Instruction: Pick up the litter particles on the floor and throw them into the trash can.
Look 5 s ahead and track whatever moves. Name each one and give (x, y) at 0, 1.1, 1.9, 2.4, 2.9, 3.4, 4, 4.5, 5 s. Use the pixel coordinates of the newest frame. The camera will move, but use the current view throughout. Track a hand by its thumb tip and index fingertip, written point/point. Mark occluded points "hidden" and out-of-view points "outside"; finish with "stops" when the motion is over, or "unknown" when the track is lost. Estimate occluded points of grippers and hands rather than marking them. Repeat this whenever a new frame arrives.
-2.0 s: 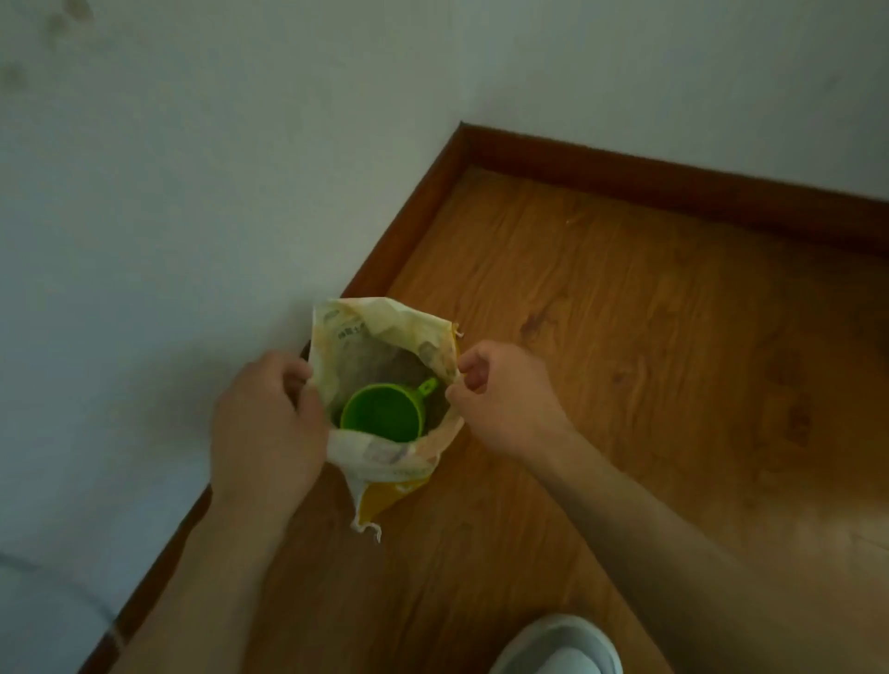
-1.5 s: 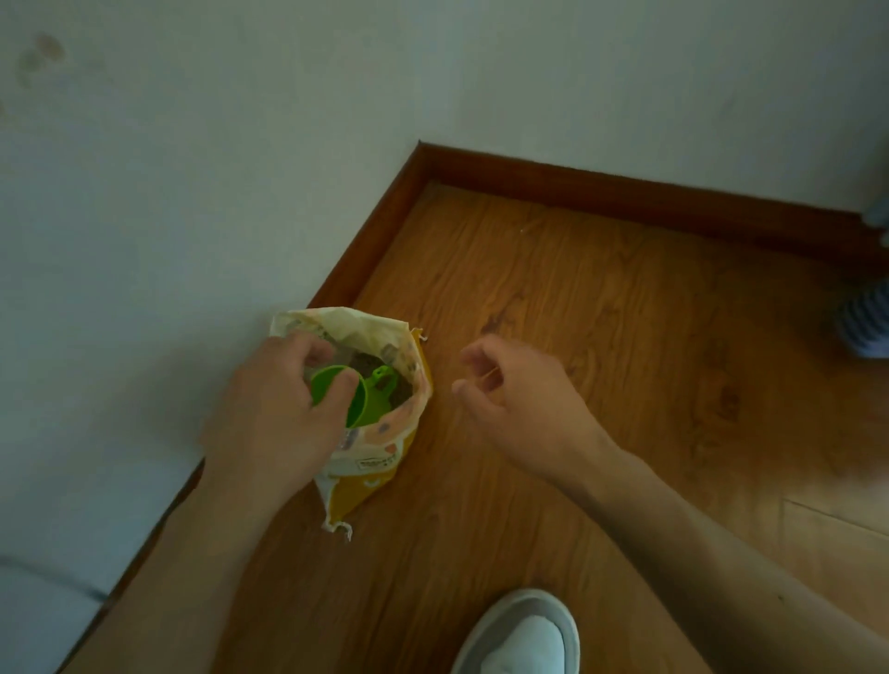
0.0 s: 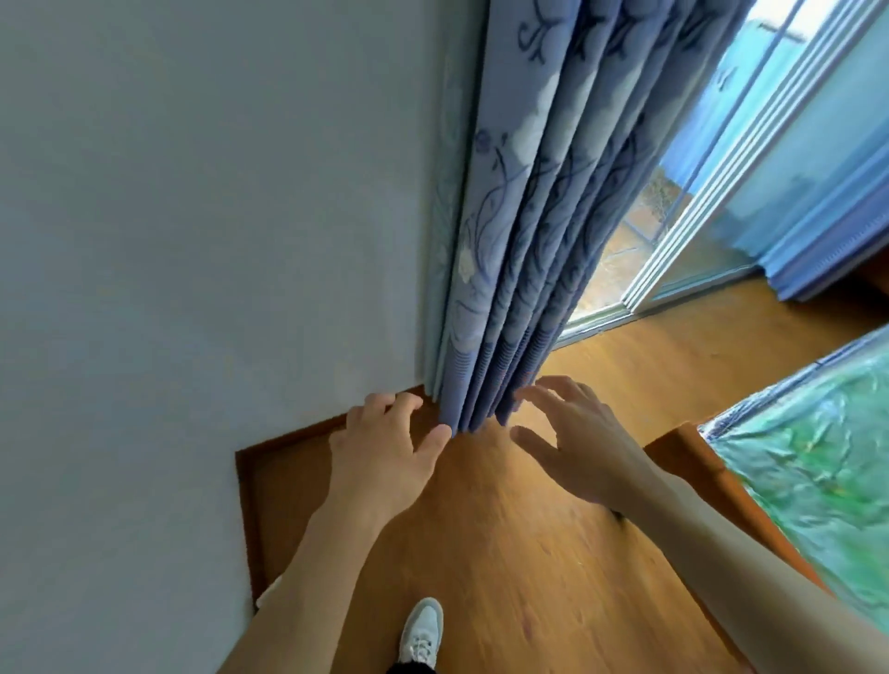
left hand: (446, 419)/(421, 393) outside outside unknown
right hand: (512, 422)/(513, 381) outside unknown

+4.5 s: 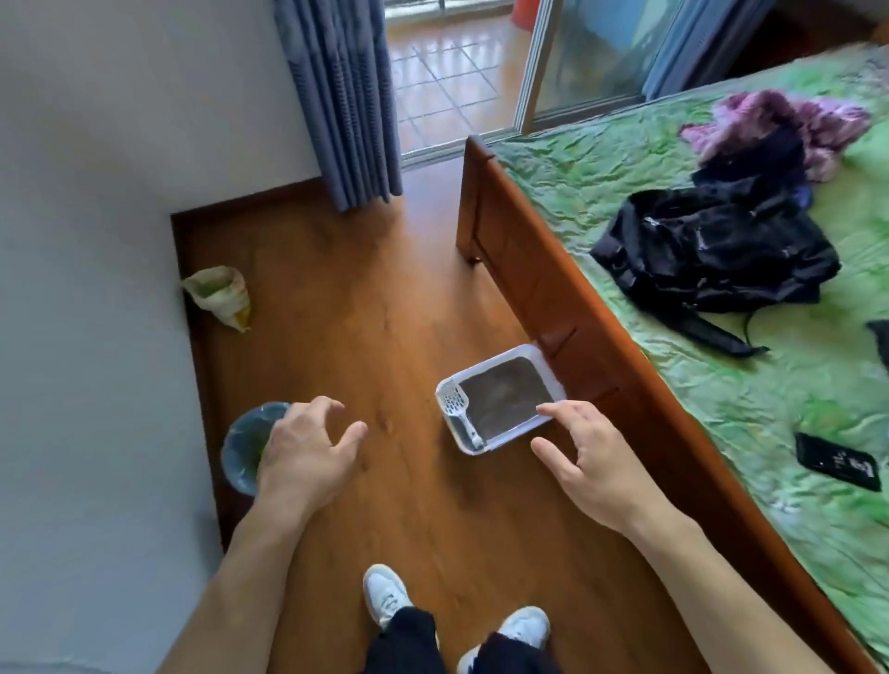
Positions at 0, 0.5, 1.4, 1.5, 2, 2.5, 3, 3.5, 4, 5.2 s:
left hand: (362, 418)/(341, 401) (351, 442)/(336, 435) (385, 457)/(378, 452) (385, 455)/(379, 449) (393, 456)/(390, 449) (393, 452)/(392, 455) (410, 443)/(410, 445) (432, 449)/(432, 452) (409, 417)/(409, 418) (424, 421)/(425, 422)
right hand: (534, 440)/(536, 406) (474, 421)/(475, 396) (440, 444)/(438, 431) (436, 445)/(434, 432) (420, 440)/(416, 428) (421, 447)/(419, 436) (434, 429)/(420, 435) (439, 432)/(418, 437) (442, 428)/(423, 432) (434, 421)/(418, 424)

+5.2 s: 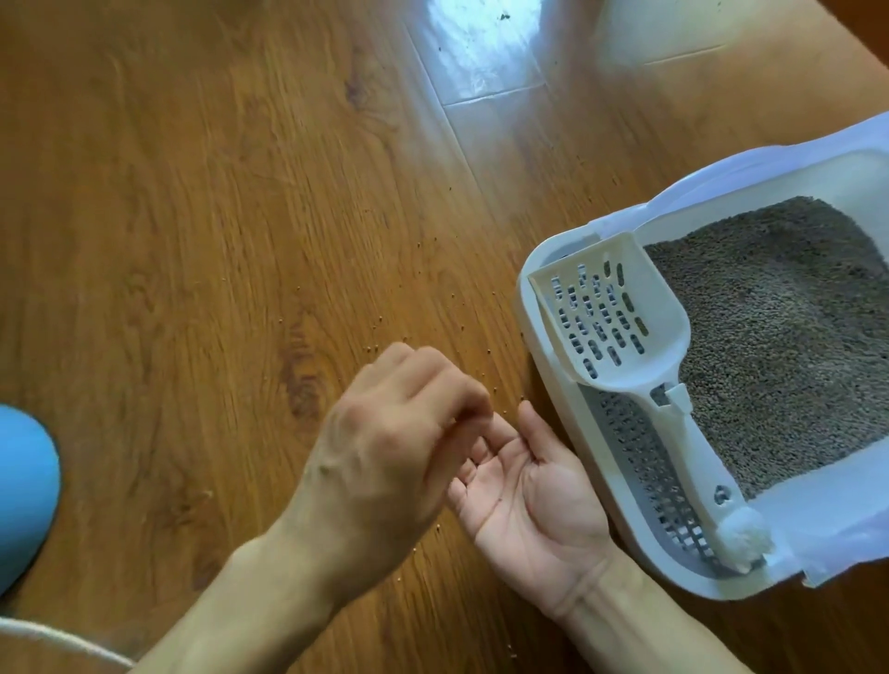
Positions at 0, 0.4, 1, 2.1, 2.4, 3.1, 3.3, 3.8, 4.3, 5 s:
handful of gray litter granules: hidden (469, 476) (503, 478) (512, 483) (507, 481) (511, 493) (524, 512) (568, 576) (619, 607) (645, 589)
left hand: (478, 407)/(480, 411) (408, 373)/(412, 375) (362, 348)/(361, 343) (375, 341)/(365, 337) (373, 305)/(364, 304) (405, 361)/(404, 369) (494, 502)/(494, 507) (284, 509)/(295, 505) (392, 564)/(387, 553) (419, 525)/(414, 517)
right hand: (511, 405)/(440, 409) (480, 401)/(416, 400) (500, 405)/(435, 403) (508, 410)/(445, 406) (505, 407)/(439, 406) (513, 413)/(449, 414) (496, 441)/(423, 433) (571, 467)/(490, 468) (613, 491)/(530, 494) (640, 474)/(564, 474)

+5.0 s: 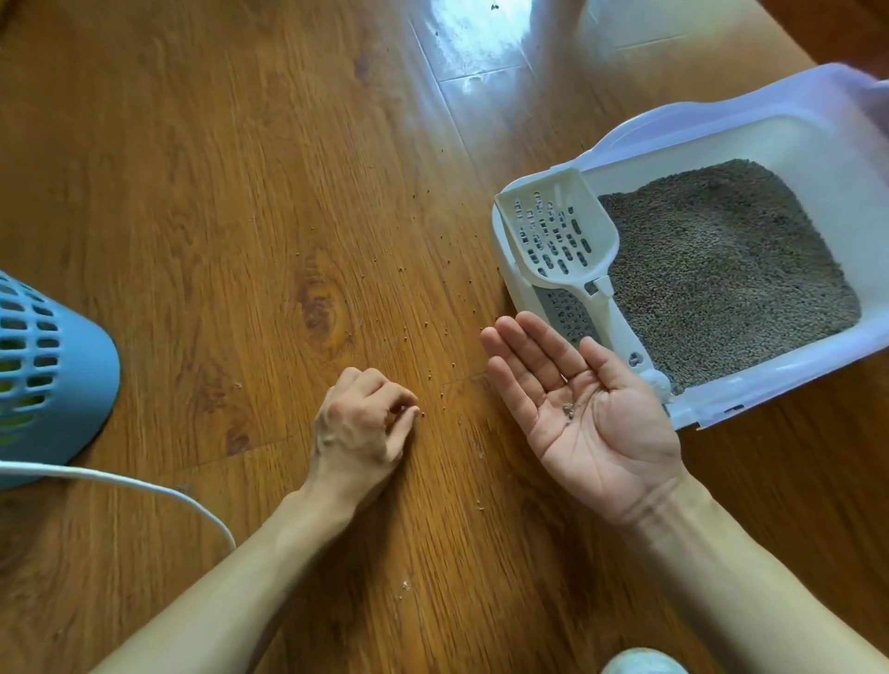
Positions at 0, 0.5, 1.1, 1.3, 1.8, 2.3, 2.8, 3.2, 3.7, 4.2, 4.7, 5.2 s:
handful of gray litter granules: (568, 411) (572, 411) (576, 413) (577, 414) (564, 420) (552, 436) (541, 451) (542, 447) (530, 438) (538, 439) (530, 441) (534, 429)
left hand: (409, 411)/(404, 404) (424, 407)/(416, 408) (440, 363)/(432, 368) (451, 350)/(443, 355) (456, 316)/(453, 325) (527, 375)/(525, 388) (465, 309)/(464, 306) (474, 302)/(469, 306) (399, 312)/(396, 308) (424, 317)/(418, 316) (397, 257)/(389, 261) (402, 245)/(402, 256)
right hand: (571, 338)/(510, 327) (574, 339)/(514, 329) (579, 344)/(520, 334) (580, 346)/(520, 336) (571, 352)/(512, 344) (512, 353)/(462, 347) (527, 377)/(469, 373) (525, 376)/(468, 369) (514, 373)/(458, 367) (521, 371)/(465, 365) (517, 371)/(457, 364) (531, 364)/(471, 362)

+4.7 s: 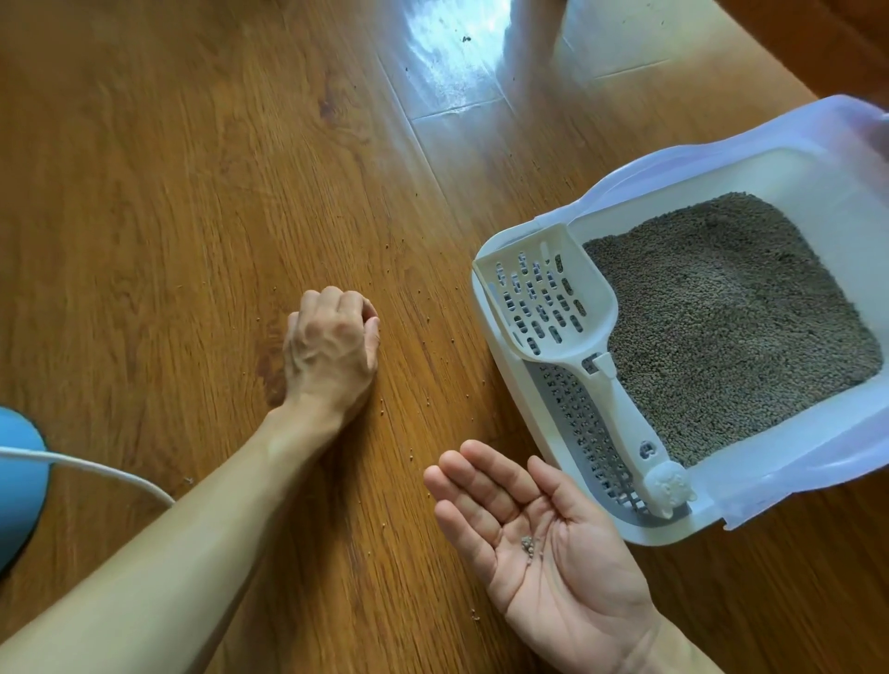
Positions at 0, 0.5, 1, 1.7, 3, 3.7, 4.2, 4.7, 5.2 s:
handful of gray litter granules: (529, 546) (533, 537) (544, 539) (561, 542) (529, 581) (588, 550) (594, 543) (606, 517) (579, 543)
left hand: (369, 319)/(361, 323) (369, 320)/(371, 329) (470, 549)/(472, 567) (383, 422)/(375, 413) (523, 542)/(522, 539) (368, 531)/(365, 516) (377, 516)/(368, 521) (410, 456)/(400, 453) (414, 407)/(408, 408)
right hand: (510, 457)/(441, 450) (525, 453)/(456, 452) (475, 476)/(403, 465) (549, 461)/(485, 445) (513, 468)/(452, 468) (585, 454)/(509, 437) (591, 447)/(524, 431) (596, 437)/(526, 416) (560, 454)/(486, 441)

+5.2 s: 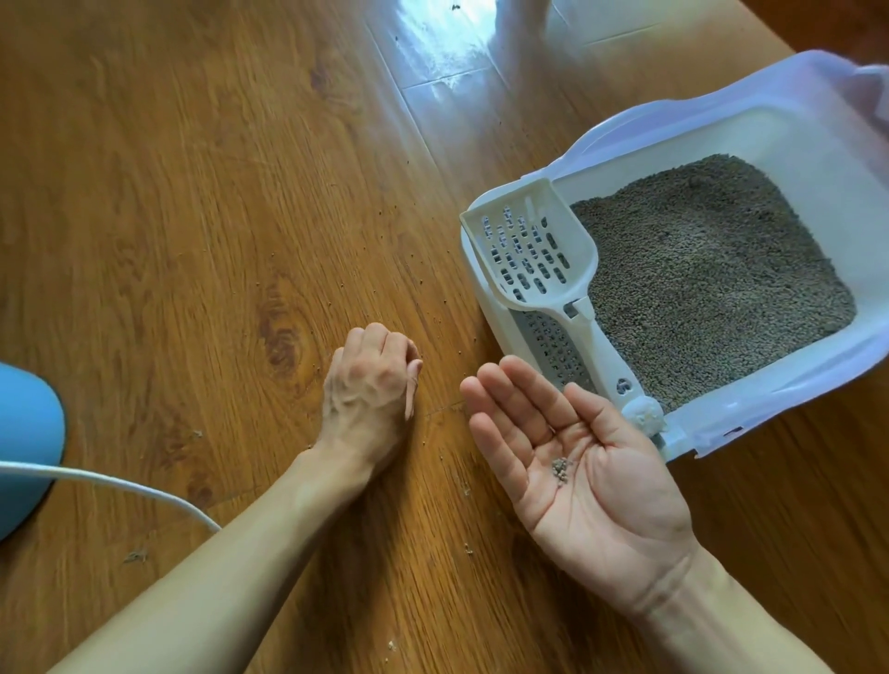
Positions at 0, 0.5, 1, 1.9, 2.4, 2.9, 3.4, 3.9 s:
handful of gray litter granules: (560, 470) (557, 477) (504, 471) (546, 476) (548, 466) (553, 471) (544, 455) (549, 462)
left hand: (409, 361)/(403, 363) (418, 347)/(410, 352) (497, 388)/(483, 392) (469, 339)/(467, 338) (431, 327)/(427, 326) (451, 343)/(444, 351) (440, 287)/(431, 288) (389, 265)/(385, 271)
right hand: (543, 392)/(474, 382) (538, 397)/(473, 390) (496, 387)/(455, 390) (527, 396)/(463, 394) (528, 386)/(462, 387) (533, 391)/(465, 389) (523, 376)/(455, 373) (529, 381)/(460, 376)

